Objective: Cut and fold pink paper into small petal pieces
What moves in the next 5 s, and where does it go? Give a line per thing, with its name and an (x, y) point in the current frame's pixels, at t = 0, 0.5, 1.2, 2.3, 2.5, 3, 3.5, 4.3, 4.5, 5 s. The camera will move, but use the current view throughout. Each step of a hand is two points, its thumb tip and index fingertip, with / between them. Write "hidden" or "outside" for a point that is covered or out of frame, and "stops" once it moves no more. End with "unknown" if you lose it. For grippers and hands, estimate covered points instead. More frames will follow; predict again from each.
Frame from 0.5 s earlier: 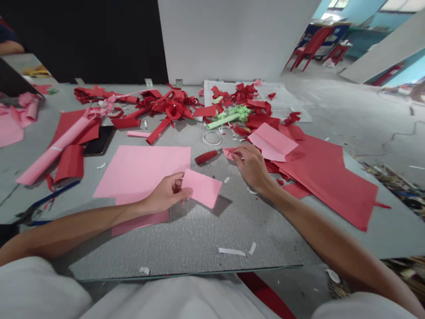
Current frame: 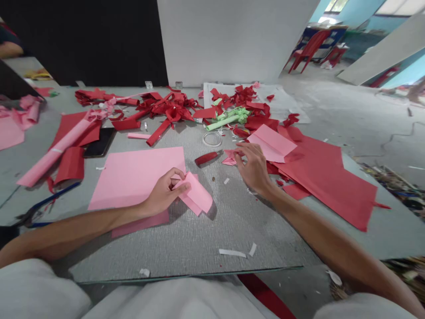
small pink paper sheet: (196, 193) (200, 192) (202, 188) (203, 195) (202, 193) (201, 192) (201, 187) (200, 187) (200, 188) (205, 195)
pink paper petal: (231, 154) (230, 161) (203, 189) (199, 195) hidden hidden hidden hidden hidden hidden
left hand: (194, 183)/(182, 182) (186, 189)/(181, 198) (190, 188)/(192, 187) (195, 200)/(192, 203) (195, 200)/(195, 201) (192, 200)/(196, 200) (190, 200)/(195, 191) (188, 193)/(197, 183) (189, 194)/(194, 179) (194, 202)/(194, 195)
right hand: (234, 152)/(230, 155) (236, 165)/(230, 169) (210, 182)/(205, 186) (206, 199)/(198, 201) (208, 198)/(204, 201) (211, 194)/(207, 198) (209, 200)/(204, 194) (205, 203)/(198, 192) (205, 204)/(195, 191) (204, 208)/(193, 187)

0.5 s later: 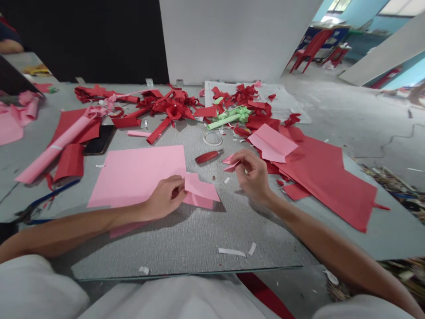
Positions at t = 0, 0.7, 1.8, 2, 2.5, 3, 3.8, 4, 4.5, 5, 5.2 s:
pink paper petal: (231, 160) (204, 189) (200, 194) hidden hidden hidden hidden hidden hidden hidden hidden
left hand: (186, 188)/(182, 197) (190, 188)/(192, 187) (195, 199)/(192, 202) (195, 200)/(195, 200) (192, 200)/(196, 199) (190, 199)/(195, 190) (188, 193)/(197, 182) (190, 193)/(194, 178) (194, 202)/(194, 194) stops
right hand: (236, 165)/(231, 169) (210, 181)/(206, 185) (206, 199)/(198, 201) (208, 197)/(204, 201) (211, 194)/(207, 197) (209, 199)/(204, 193) (205, 202)/(198, 192) (205, 203)/(195, 190) (204, 207)/(193, 187) (200, 207)/(189, 185) (203, 203)/(191, 185)

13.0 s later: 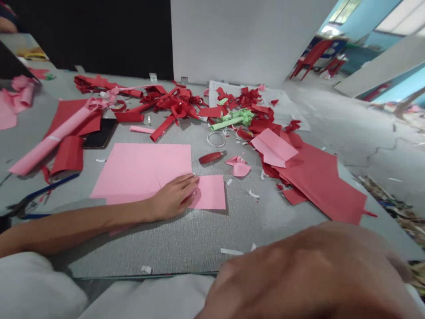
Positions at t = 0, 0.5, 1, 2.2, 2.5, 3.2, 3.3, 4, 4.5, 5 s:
small pink paper sheet: (207, 192) (208, 190) (206, 191) (202, 194) (202, 194) (202, 194) (202, 195) (199, 195) (199, 195) (202, 194)

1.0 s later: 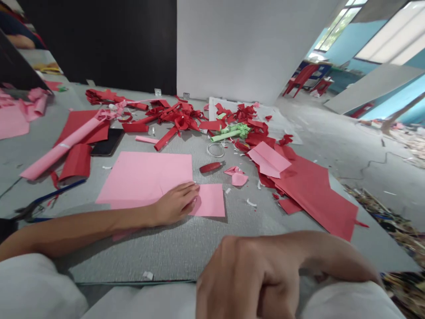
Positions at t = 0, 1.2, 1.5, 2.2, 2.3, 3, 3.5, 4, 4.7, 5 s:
small pink paper sheet: (207, 200) (203, 203) (203, 203) (203, 203) (203, 204) (200, 204) (200, 204) (203, 203) (202, 204) (200, 204)
right hand: outside (210, 200)/(197, 191) (210, 201)/(196, 191) (209, 202)/(195, 192) (209, 203)/(194, 193) (209, 204)/(194, 191) (206, 205)/(191, 189) (208, 204)/(195, 190) (208, 204)/(192, 192) (207, 204)/(192, 188)

